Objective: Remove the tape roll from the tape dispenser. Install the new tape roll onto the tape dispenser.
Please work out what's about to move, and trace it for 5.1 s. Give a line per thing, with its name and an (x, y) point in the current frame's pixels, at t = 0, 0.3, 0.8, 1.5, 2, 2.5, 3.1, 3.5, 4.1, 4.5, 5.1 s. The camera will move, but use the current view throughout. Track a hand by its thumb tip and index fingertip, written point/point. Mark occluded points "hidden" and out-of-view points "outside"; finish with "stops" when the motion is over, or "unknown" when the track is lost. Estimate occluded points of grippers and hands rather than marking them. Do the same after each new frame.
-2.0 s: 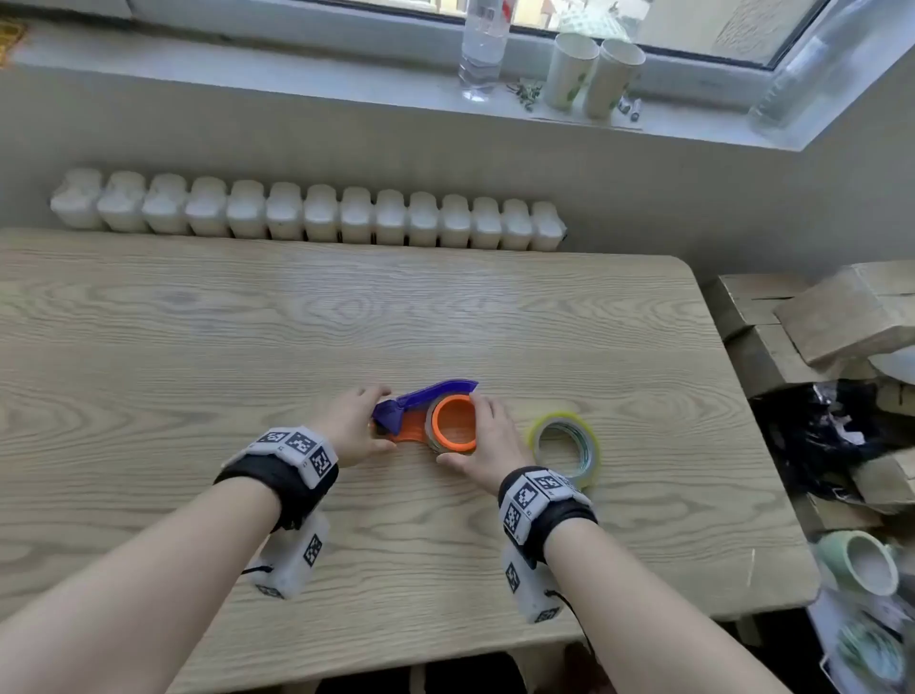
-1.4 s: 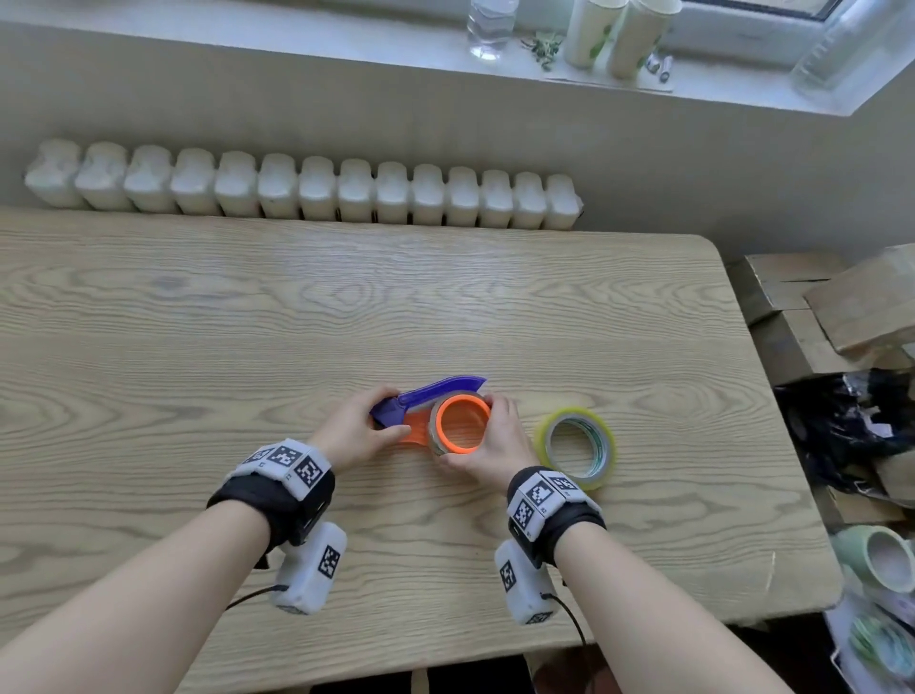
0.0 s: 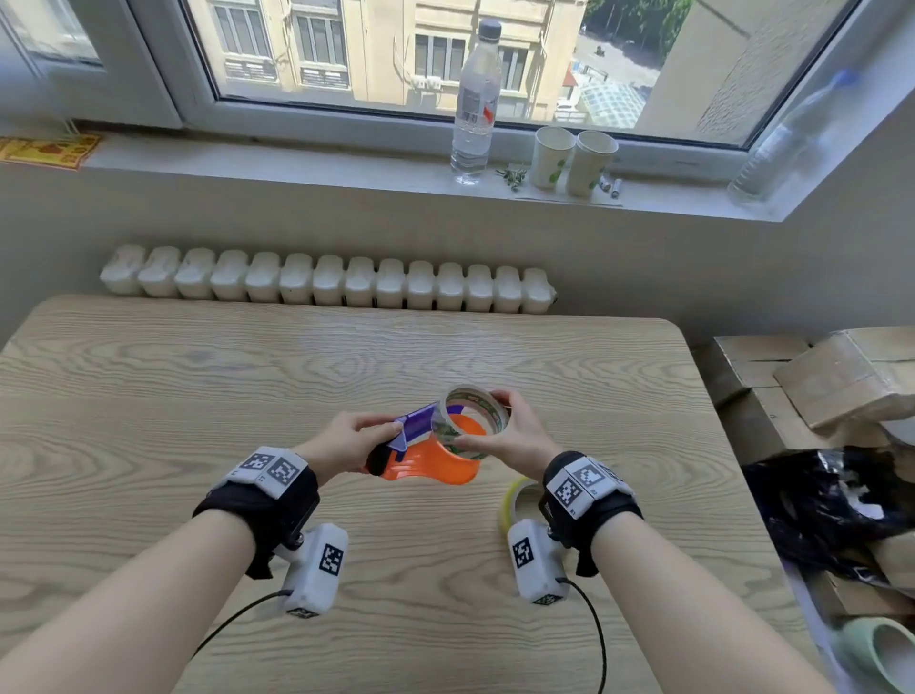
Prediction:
orange and purple tape dispenser: (426, 446) (398, 438) (389, 446) (425, 473) (426, 502) (419, 506) (441, 461) (434, 441) (426, 449) (435, 431) (429, 427)
nearly empty brownish tape roll: (470, 421) (501, 376) (491, 384) (505, 452) stops
yellow tape roll: (523, 505) (523, 505) (523, 505) (523, 505) (536, 510) (530, 512) (494, 443) (479, 432) (465, 442) (470, 448) (455, 463)
left hand: (401, 424)/(409, 421) (370, 432)/(378, 429) (357, 449)/(367, 439) (395, 471)/(406, 460) (394, 497)/(405, 485) (389, 504)/(401, 492) (418, 450)/(420, 445) (421, 428)/(419, 429) (420, 442)/(418, 444) (427, 414)/(428, 420) (422, 390)/(418, 412)
right hand: (446, 444)/(483, 397) (475, 426)/(515, 388) (478, 451)/(513, 410) (507, 485)/(534, 444) (506, 552)/(539, 478) (514, 548)/(538, 471) (477, 484)/(508, 399) (463, 472)/(492, 387) (449, 479)/(478, 398) (441, 475)/(484, 402) (442, 508)/(453, 420)

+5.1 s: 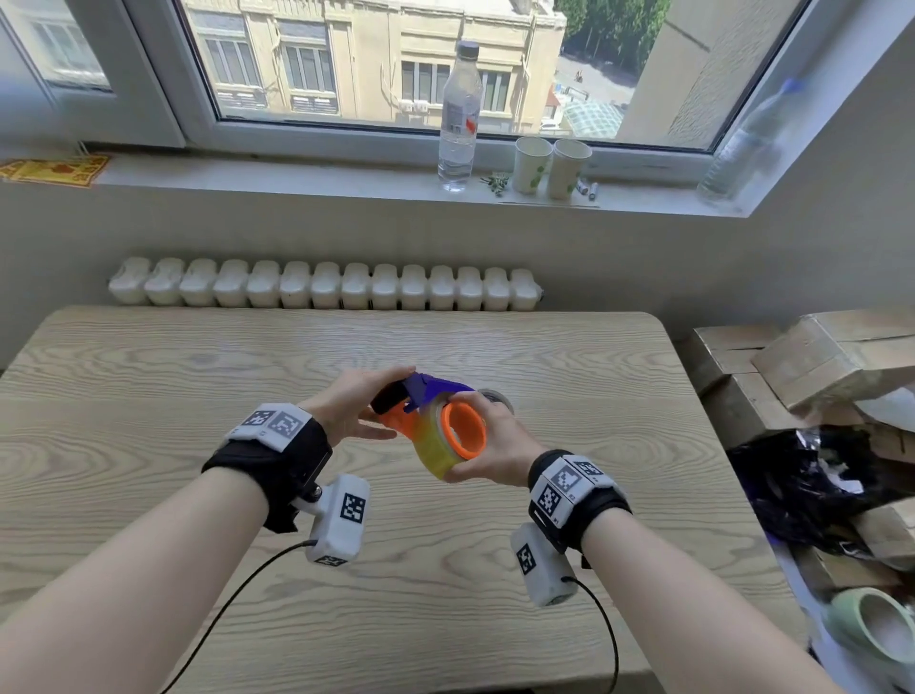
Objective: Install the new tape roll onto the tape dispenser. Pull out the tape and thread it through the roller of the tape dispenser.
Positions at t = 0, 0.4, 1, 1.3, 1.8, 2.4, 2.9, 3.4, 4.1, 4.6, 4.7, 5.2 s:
orange and purple tape dispenser: (425, 405) (443, 377) (440, 367) (440, 369) (435, 365) (441, 358) (439, 353) (433, 354) (435, 349) (436, 360) (436, 363) (447, 386)
yellow tape roll: (450, 435) (446, 430) (435, 417) (434, 419) (436, 412) (445, 406) (446, 400) (439, 399) (441, 398) (434, 411) (433, 413) (425, 431)
left hand: (417, 369)/(415, 392) (421, 399)/(429, 403) (431, 404)/(445, 406) (431, 407)/(445, 407) (437, 401)/(445, 393) (447, 427)/(450, 395) (448, 426)/(448, 394) (441, 427)/(439, 398) (444, 410)/(443, 388) (437, 420)/(440, 396) (434, 424)/(437, 401) (425, 434)/(435, 413)
right hand: (440, 478)/(448, 400) (435, 446)/(456, 393) (426, 425)/(447, 390) (427, 423)/(448, 363) (434, 417)/(433, 377) (453, 385)/(450, 373) (454, 396)/(443, 364) (440, 375)/(450, 355) (437, 383)/(445, 358) (449, 379)/(448, 377) (449, 380)/(448, 381) (449, 396)/(447, 399)

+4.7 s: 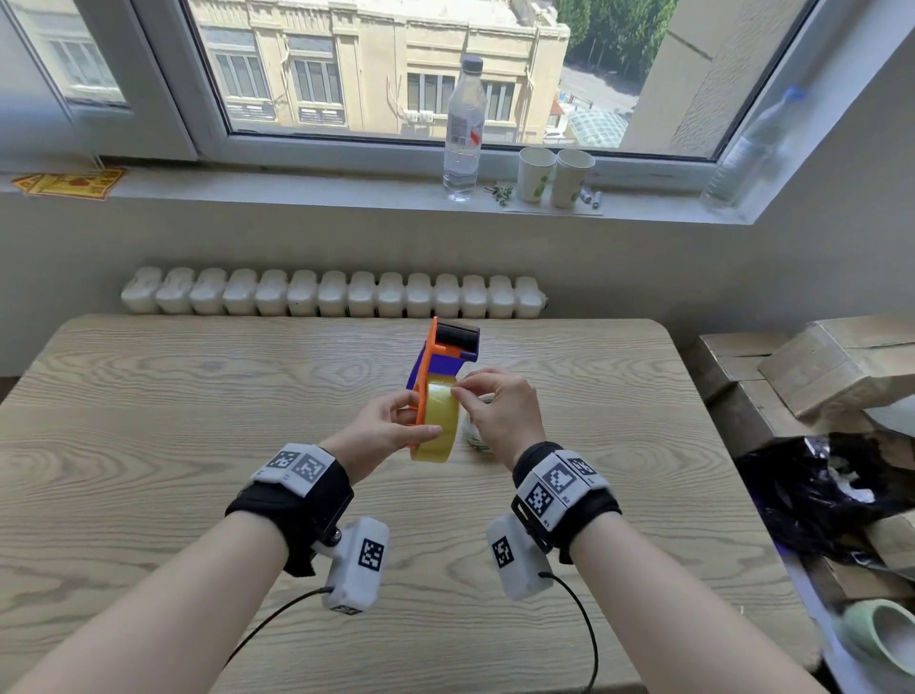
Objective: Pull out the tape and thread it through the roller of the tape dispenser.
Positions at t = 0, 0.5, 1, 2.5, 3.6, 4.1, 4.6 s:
orange and purple tape dispenser: (440, 371) (451, 394) (450, 389) (455, 418) (461, 437) (426, 434) (443, 444)
yellow tape roll: (437, 421) (430, 437) (430, 434) (419, 436) (420, 445) (397, 443) (403, 448)
left hand: (439, 431)/(442, 408) (430, 441)/(439, 420) (428, 435)/(437, 414) (434, 425)/(427, 426) (432, 426)/(427, 426) (427, 428)/(412, 436) (418, 429)/(409, 433)
right hand: (454, 388)/(453, 389) (454, 403)/(452, 407) (448, 407)/(465, 386) (469, 382)/(476, 389) (470, 389)/(476, 400) (474, 384)/(479, 388) (486, 389)/(492, 393)

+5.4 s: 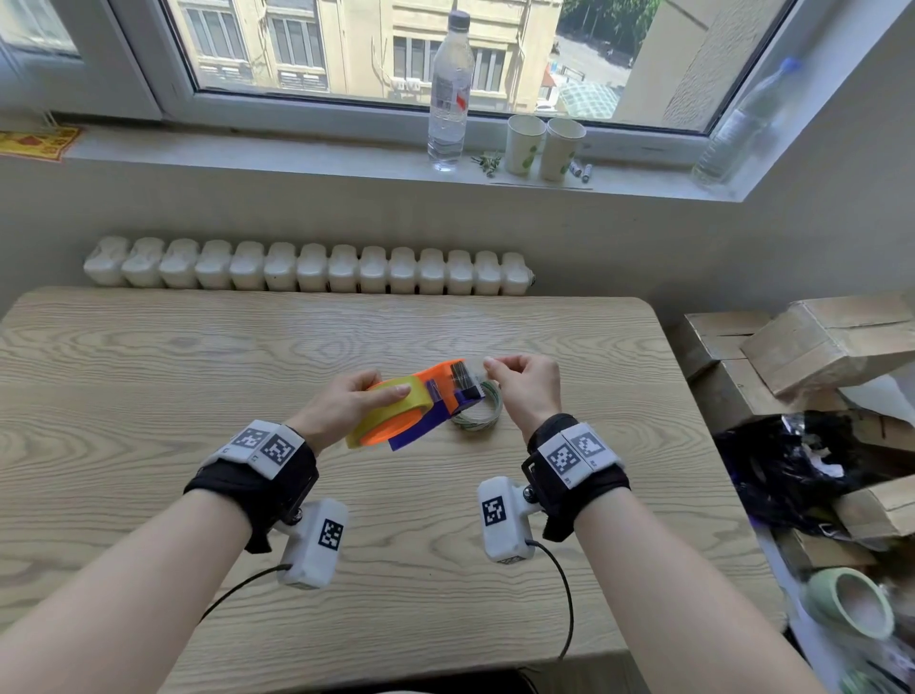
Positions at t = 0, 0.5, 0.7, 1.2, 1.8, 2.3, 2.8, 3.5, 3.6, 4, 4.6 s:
left hand: (407, 387)/(381, 401) (412, 383)/(377, 399) (400, 387)/(372, 404) (398, 394)/(388, 411) (408, 394)/(399, 409) (401, 407)/(408, 410) (397, 411)/(396, 419) (385, 415)/(389, 419) (389, 412)/(392, 416) (404, 410)/(400, 413) (386, 418)/(389, 413)
right hand: (487, 356)/(486, 365) (489, 345)/(490, 352) (491, 352)/(495, 360) (486, 372)/(490, 377) (494, 370)/(492, 384) (492, 372)/(502, 379) (474, 368)/(480, 385) (461, 365)/(463, 403) (451, 376)/(460, 405) (443, 390)/(455, 399) (474, 369)/(456, 391)

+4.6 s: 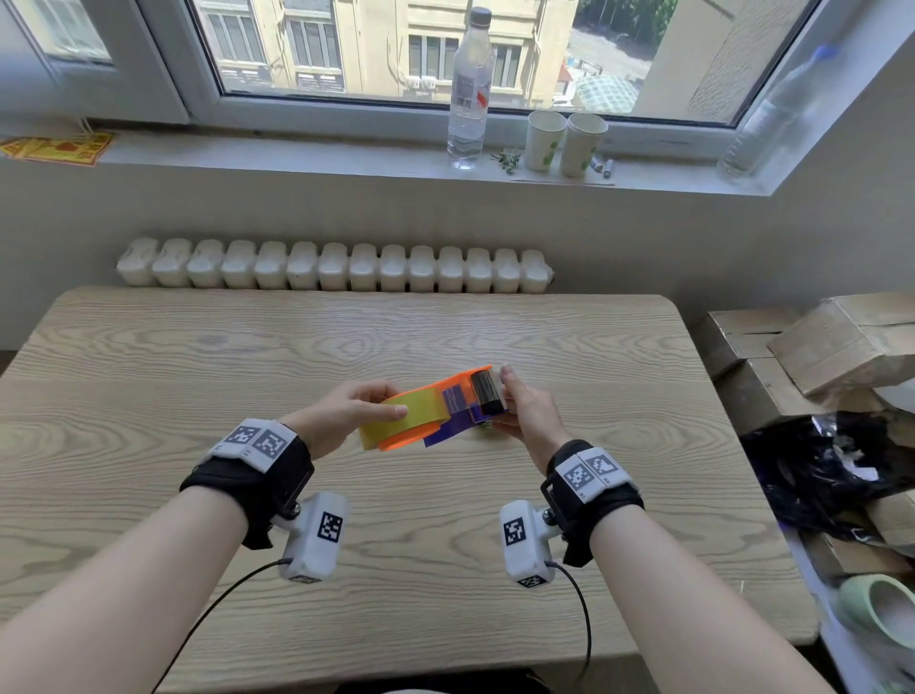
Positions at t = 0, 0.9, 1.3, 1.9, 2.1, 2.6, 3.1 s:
orange and purple tape dispenser: (446, 408) (434, 382) (446, 378) (479, 390) (482, 391) (475, 420) (450, 431)
yellow tape roll: (403, 418) (418, 425) (425, 418) (440, 412) (445, 415) (454, 454) (452, 468)
left hand: (411, 415)/(412, 410) (445, 429)/(442, 411) (432, 409)/(442, 394) (422, 385)/(446, 386) (428, 388)/(447, 379) (437, 446)/(428, 420) (442, 471)/(419, 457)
right hand: (496, 367)/(478, 389) (429, 394)/(431, 415) (442, 399)/(444, 407) (463, 421)/(474, 404) (470, 424)/(474, 403) (474, 448)/(483, 442) (467, 449)/(477, 432)

